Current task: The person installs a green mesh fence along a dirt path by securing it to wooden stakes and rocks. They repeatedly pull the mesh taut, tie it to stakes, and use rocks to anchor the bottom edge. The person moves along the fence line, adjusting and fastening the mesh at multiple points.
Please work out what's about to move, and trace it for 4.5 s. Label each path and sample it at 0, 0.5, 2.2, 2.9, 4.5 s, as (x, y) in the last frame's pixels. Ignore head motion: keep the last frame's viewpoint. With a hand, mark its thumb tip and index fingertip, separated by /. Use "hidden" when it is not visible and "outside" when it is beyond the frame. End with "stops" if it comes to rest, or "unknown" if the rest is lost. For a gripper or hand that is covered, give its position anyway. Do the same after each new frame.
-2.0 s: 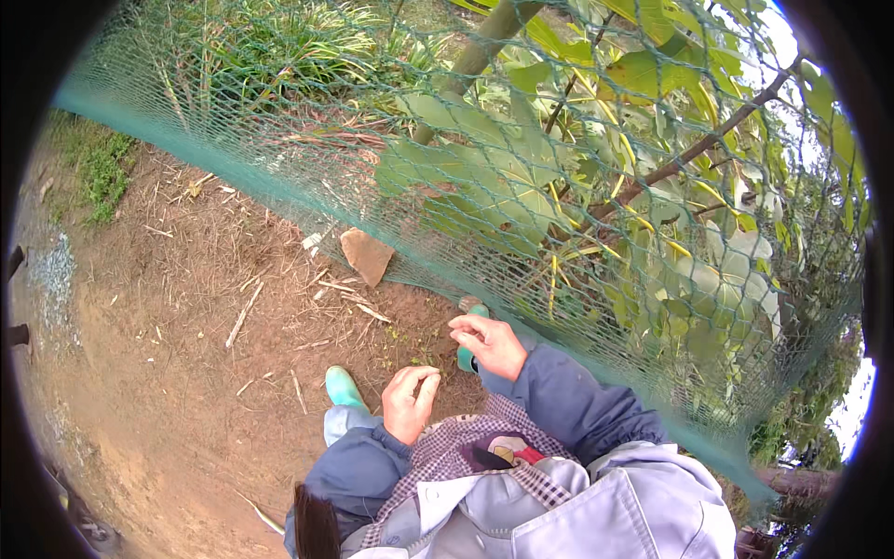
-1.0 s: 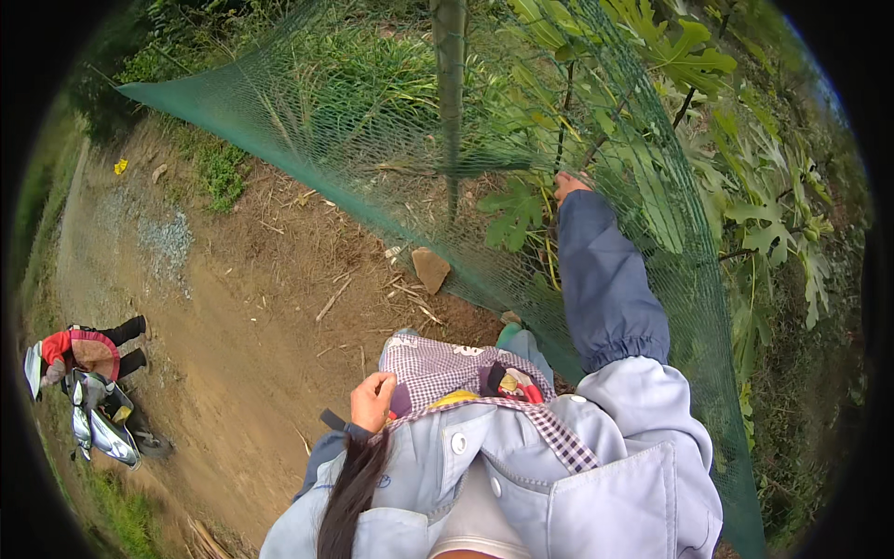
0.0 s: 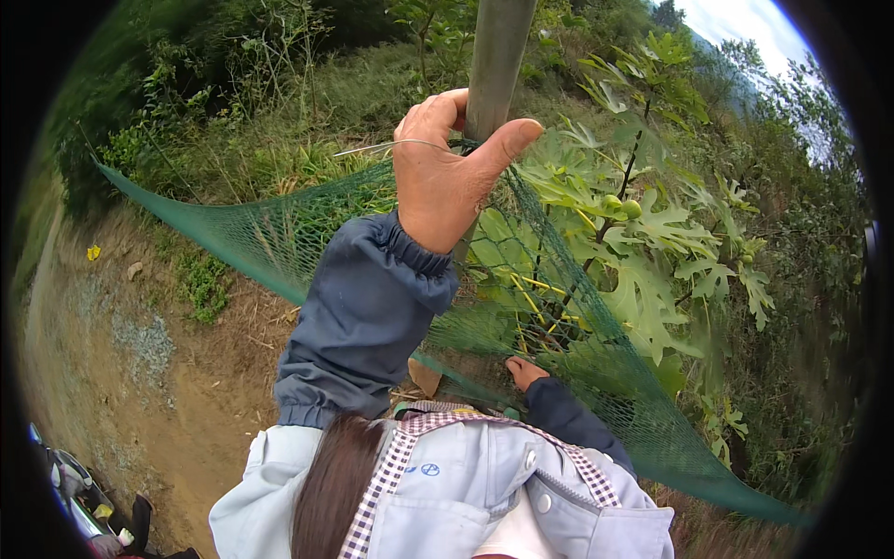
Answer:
green mesh netting: (489, 286) (487, 310) (476, 368) (548, 376) (548, 376)
left hand: (532, 137)/(488, 114) (511, 168)/(490, 150) (465, 162)/(463, 155) (392, 169)/(339, 126) (579, 494)/(574, 484)
right hand: (506, 363)/(509, 359) (499, 376)/(501, 372) (460, 474)/(459, 467) (548, 499)/(548, 493) outside

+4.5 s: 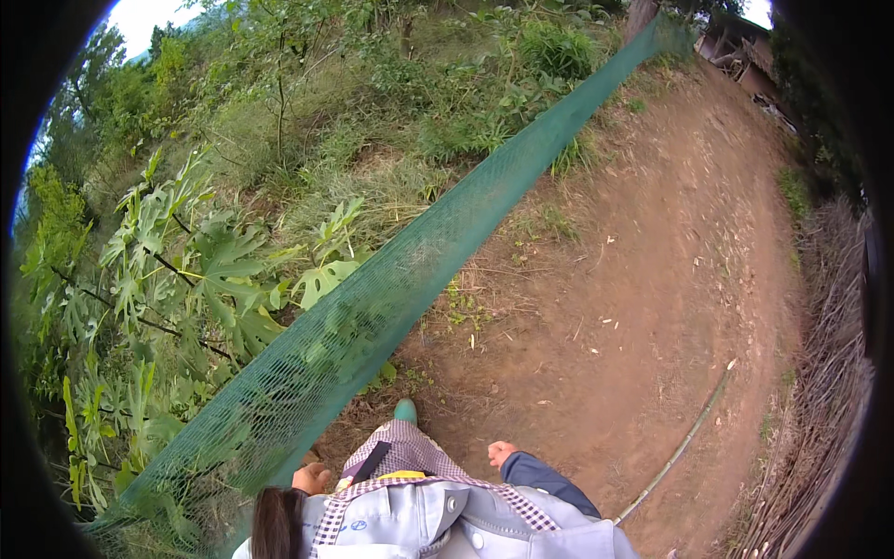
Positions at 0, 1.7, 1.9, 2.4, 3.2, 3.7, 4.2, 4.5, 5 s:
green mesh netting: (377, 300) (456, 214) (465, 197) (329, 326) (271, 408) (225, 471) (200, 483) (215, 473) (190, 490)
left hand: (329, 472)/(325, 468) (437, 159)/(435, 141) (442, 153)/(439, 135) (441, 155)/(439, 152) (493, 384)/(489, 389) (444, 508)/(443, 505) outside outside outside
right hand: (490, 453)/(489, 453) (483, 134)/(474, 117) (486, 102)/(485, 95) (465, 142)/(457, 139) (401, 227)/(391, 224) (285, 405)/(278, 409) (138, 462)/(125, 453) (133, 468)/(129, 453) (144, 476)/(131, 465)

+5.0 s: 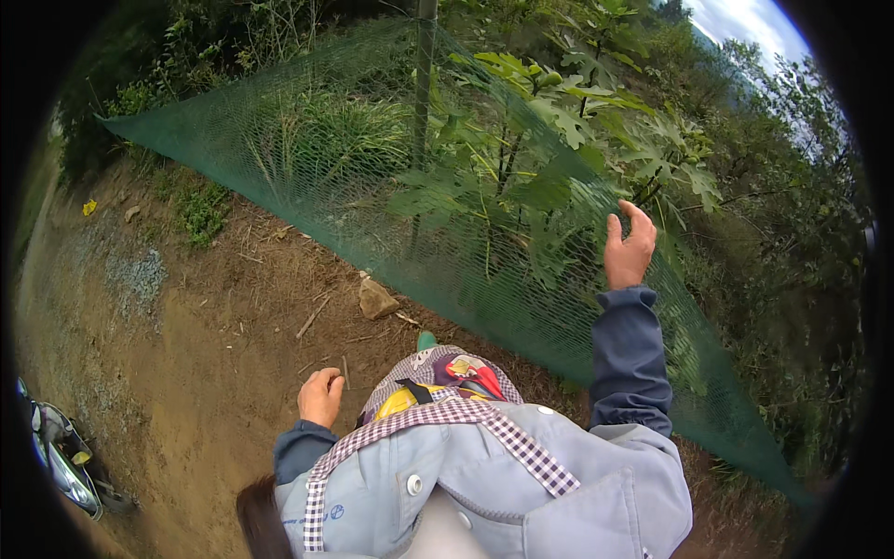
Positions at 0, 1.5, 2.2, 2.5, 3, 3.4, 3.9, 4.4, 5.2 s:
green mesh netting: (468, 210) (358, 157) (400, 153) (404, 152) (396, 154) (400, 161) (395, 163) (385, 172) (321, 127)
left hand: (341, 381)/(338, 375) (315, 244)/(318, 243) (420, 14)/(427, 22) (421, 24)/(427, 31) (418, 25)/(423, 27) (422, 29)/(439, 31) (426, 26)/(435, 33) (424, 34)/(436, 24) (328, 169)/(320, 154)
right hand: (612, 216)/(623, 203) (448, 23)/(448, 26) (443, 20)/(429, 28) (440, 23)/(425, 32) (438, 26)/(420, 25) (439, 27)/(420, 26) (442, 23)/(424, 27) (440, 30)/(439, 24) (481, 50)/(489, 35)

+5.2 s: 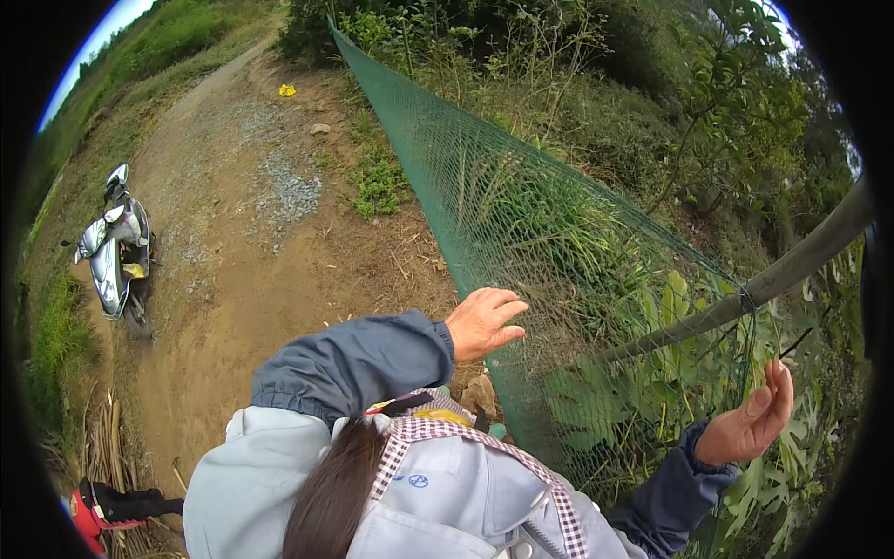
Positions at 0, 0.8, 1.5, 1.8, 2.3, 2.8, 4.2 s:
green mesh netting: (545, 273) (545, 273) (397, 121) (401, 116) (388, 106) (376, 84) (399, 63)
left hand: (520, 335)/(524, 305) (312, 349)/(309, 343) (295, 304)/(294, 307) (288, 267)/(287, 271) (279, 216)/(280, 220) (293, 179)/(292, 184) (331, 113)/(331, 116)
right hand: (767, 388)/(787, 366) (402, 183)/(406, 186) (405, 76)/(410, 71) (412, 94)/(423, 89) (396, 84)/(400, 84) (385, 67)/(389, 66) (422, 33)/(425, 33)

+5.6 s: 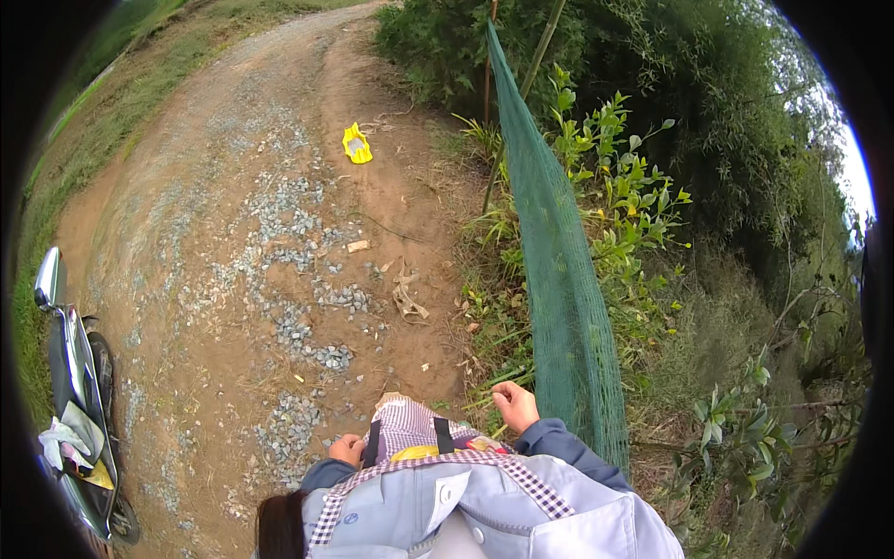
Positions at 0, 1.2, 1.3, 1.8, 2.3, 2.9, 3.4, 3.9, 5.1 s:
green mesh netting: (562, 279) (562, 279) (562, 279) (562, 279) (543, 276) (541, 301) (524, 363) (539, 431) (522, 364)
left hand: (360, 443)/(358, 442) (383, 405)/(386, 402) (386, 401)/(389, 398) (405, 399)/(405, 397) (472, 352)/(476, 350) (502, 294)/(501, 298) (505, 302)/(507, 305) (508, 310)/(511, 310) (504, 361)/(495, 364)
right hand: (493, 396)/(495, 389) (403, 412)/(412, 416) (404, 409)/(414, 413) (414, 392)/(426, 388) (548, 323)/(555, 312) (510, 342)/(513, 339) (508, 354)/(510, 351) (514, 394)/(513, 394) (489, 379)/(508, 385)

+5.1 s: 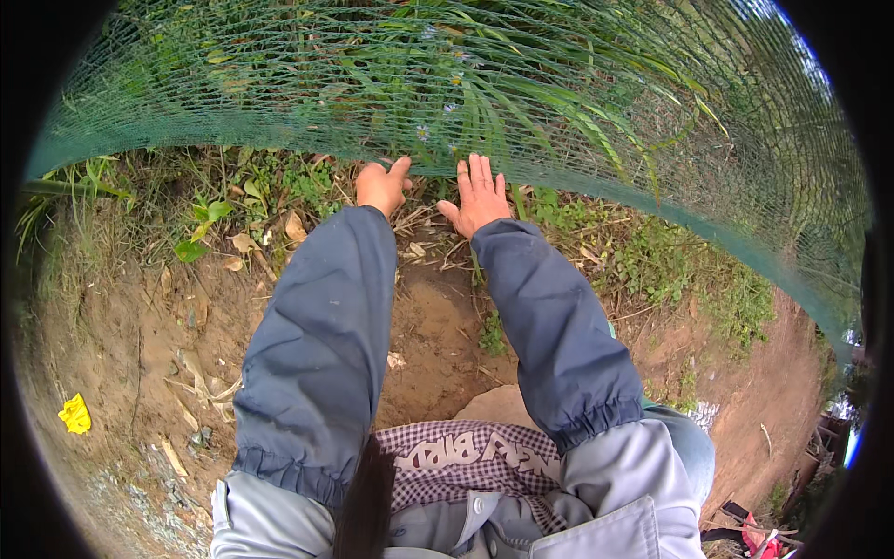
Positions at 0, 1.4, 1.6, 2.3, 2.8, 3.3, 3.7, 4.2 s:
green mesh netting: (461, 91) (588, 106) (509, 134) (475, 109) (485, 116) (502, 77) (514, 75) (514, 53)
flat pinkish-brown stone: (500, 408) (500, 408) (500, 408) (497, 420) (499, 426) (459, 156) (430, 155) (454, 173)
left hand: (405, 157)/(405, 181) (416, 197)/(407, 155) (415, 205)/(411, 154) (422, 220)/(419, 157) (413, 246)/(416, 181) (407, 259)/(413, 195) (403, 255)/(396, 208) (370, 245)/(357, 221)
right hand: (440, 204)/(463, 162) (540, 195)/(566, 184) (501, 307)/(506, 287) (501, 419)/(511, 389) (508, 448)/(504, 433) (516, 173)/(512, 129) (470, 174)/(465, 150) (462, 233)/(439, 206)

